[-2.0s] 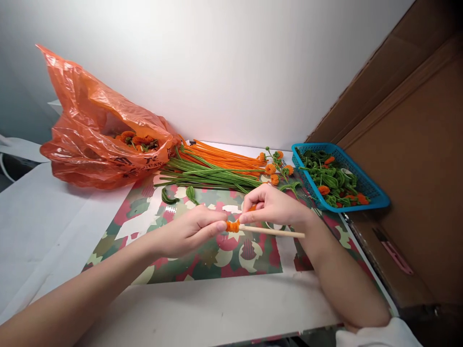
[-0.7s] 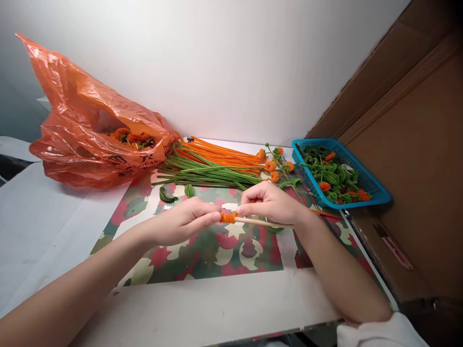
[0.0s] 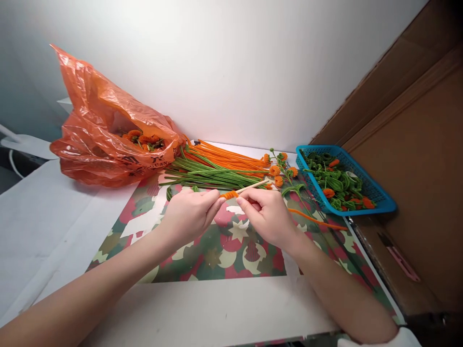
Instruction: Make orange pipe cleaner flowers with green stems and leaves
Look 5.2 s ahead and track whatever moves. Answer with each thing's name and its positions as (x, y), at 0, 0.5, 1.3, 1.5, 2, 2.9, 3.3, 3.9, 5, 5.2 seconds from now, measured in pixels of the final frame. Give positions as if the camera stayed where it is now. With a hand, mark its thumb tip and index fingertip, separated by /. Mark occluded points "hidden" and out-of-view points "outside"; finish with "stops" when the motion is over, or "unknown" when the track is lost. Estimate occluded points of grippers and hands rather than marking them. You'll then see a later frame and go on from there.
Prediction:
wooden stick: (239, 191) (247, 198) (240, 197) (240, 186) (257, 227) (236, 185) (235, 184) (241, 206) (244, 196) (246, 206)
orange pipe cleaner: (231, 195) (229, 200) (233, 199) (230, 191) (238, 225) (226, 188) (226, 187) (221, 206) (223, 196) (226, 205)
left hand: (221, 198)/(205, 212) (220, 194)/(201, 214) (223, 200)/(208, 214) (218, 193)/(207, 211) (229, 216)/(206, 233) (216, 188)/(201, 206) (215, 187)/(202, 207) (215, 197)/(192, 215) (211, 186)/(188, 207) (213, 197)/(190, 215)
right hand: (239, 199)/(239, 211) (234, 205)/(232, 214) (242, 202)/(250, 214) (239, 197)/(242, 211) (244, 228)/(246, 231) (240, 197)/(231, 185) (241, 195)/(230, 184) (238, 213)/(238, 217) (242, 204)/(239, 211) (244, 207)/(246, 211)

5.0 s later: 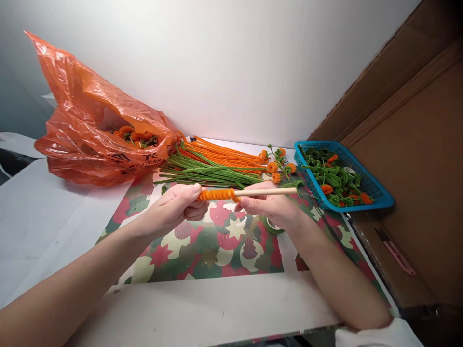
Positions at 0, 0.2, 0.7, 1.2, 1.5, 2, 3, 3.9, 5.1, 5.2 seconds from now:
wooden stick: (240, 194) (242, 204) (244, 214) (237, 193) (237, 194) (240, 202) (233, 199) (232, 201) stops
orange pipe cleaner: (218, 195) (222, 203) (228, 212) (227, 194) (227, 195) (232, 202) (224, 198) stops
left hand: (205, 185)/(182, 206) (207, 195)/(184, 214) (215, 206)/(190, 220) (215, 194)/(200, 211) (214, 192)/(200, 211) (219, 199)/(200, 214) (217, 190)/(195, 206) (217, 193)/(196, 208) stops
right hand: (238, 202)/(235, 210) (239, 205)/(242, 209) (242, 210)/(247, 214) (243, 196)/(239, 199) (243, 193)/(250, 212) (240, 208)/(242, 203) (235, 202)/(235, 204) (236, 203)/(231, 205) (235, 207)/(238, 208) (235, 206)/(239, 208)

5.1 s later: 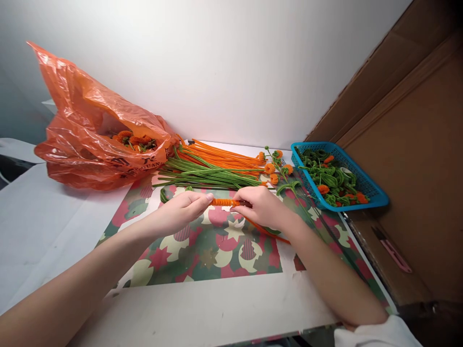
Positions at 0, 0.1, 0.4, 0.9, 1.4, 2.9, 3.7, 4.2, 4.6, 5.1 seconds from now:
wooden stick: (233, 202) (233, 203) (234, 203) (234, 189) (242, 239) (236, 191) (232, 189) (234, 197) (236, 203) (231, 186)
orange pipe cleaner: (224, 202) (225, 202) (225, 202) (223, 191) (228, 234) (228, 192) (224, 191) (231, 222) (227, 204) (225, 189)
left hand: (215, 195)/(194, 211) (215, 195)/(194, 212) (215, 195)/(193, 213) (209, 186)/(187, 203) (214, 224)/(186, 239) (211, 193)/(197, 211) (202, 188)/(187, 211) unknown
right hand: (233, 209)/(237, 209) (234, 207)/(237, 209) (235, 206)/(237, 209) (238, 199)/(240, 184) (244, 233)/(249, 235) (248, 187)/(250, 196) (244, 195)/(246, 193) (247, 223)/(247, 221) (247, 201)/(248, 204) (251, 182)/(243, 179)

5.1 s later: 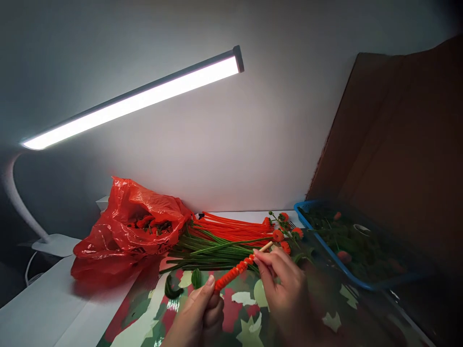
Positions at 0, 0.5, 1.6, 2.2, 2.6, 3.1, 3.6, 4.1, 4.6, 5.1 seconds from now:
wooden stick: (241, 267) (242, 270) (248, 285) (238, 256) (244, 261) (246, 270) (250, 273) (255, 279) (254, 272) (255, 263)
orange pipe cleaner: (235, 272) (236, 276) (243, 287) (235, 258) (241, 264) (235, 278) (236, 283) (243, 287) (244, 286) (245, 274)
left hand: (214, 279)/(203, 311) (211, 284)/(201, 319) (223, 285)/(198, 310) (212, 270)/(200, 300) (217, 274)/(203, 307) (224, 277)/(200, 310) (226, 281)/(202, 315) (234, 290)/(205, 321) (233, 299)/(214, 345) (229, 290)/(225, 326)
right hand: (260, 260)/(252, 258) (259, 262)/(255, 262) (270, 268)/(274, 281) (255, 253)/(255, 253) (258, 249)/(264, 255) (245, 271)/(248, 273) (238, 287)/(236, 281) (236, 296)/(241, 294) (238, 297)/(239, 293) (240, 280)/(240, 279)

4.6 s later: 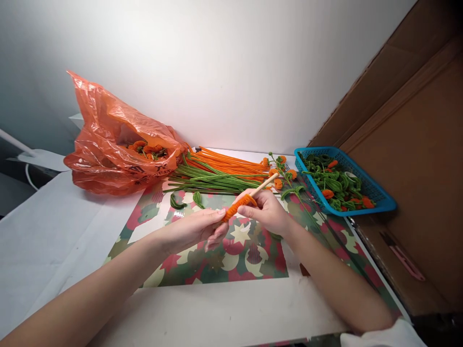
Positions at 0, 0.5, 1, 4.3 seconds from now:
wooden stick: (250, 195) (251, 189) (249, 189) (265, 181)
orange pipe cleaner: (239, 203) (241, 195) (240, 194) (255, 185)
left hand: (230, 211)/(214, 236) (226, 205)/(221, 227) (224, 211)/(218, 223) unknown
right hand: (235, 210)/(235, 208) (237, 198)/(236, 199) (238, 194)/(240, 200) (244, 189)/(247, 195)

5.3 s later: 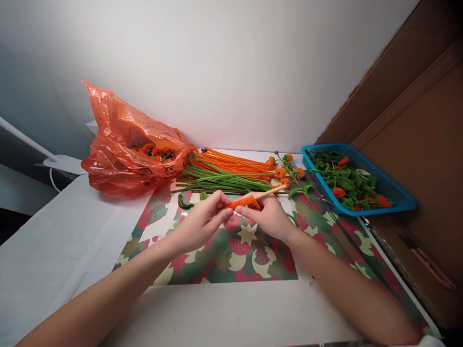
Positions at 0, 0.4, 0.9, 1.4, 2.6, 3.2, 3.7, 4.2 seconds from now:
wooden stick: (255, 199) (252, 196) (254, 197) (256, 233) (254, 227) (241, 181) (254, 222) (240, 179)
orange pipe cleaner: (244, 201) (240, 201) (241, 204) (242, 230) (241, 224) (232, 187) (245, 222) (232, 184)
left hand: (232, 208)/(232, 212) (228, 202)/(220, 213) (230, 204)/(219, 218) (232, 225)/(217, 231) (226, 217)/(213, 233) (218, 192)/(215, 209) (229, 218)/(222, 234) (216, 192)/(213, 208)
right hand: (236, 208)/(237, 208) (249, 196)/(248, 198) (250, 203)/(248, 201) (256, 231)/(256, 233) (248, 211)/(257, 211) (247, 192)/(254, 208) (253, 197)/(266, 206) (250, 188)/(258, 203)

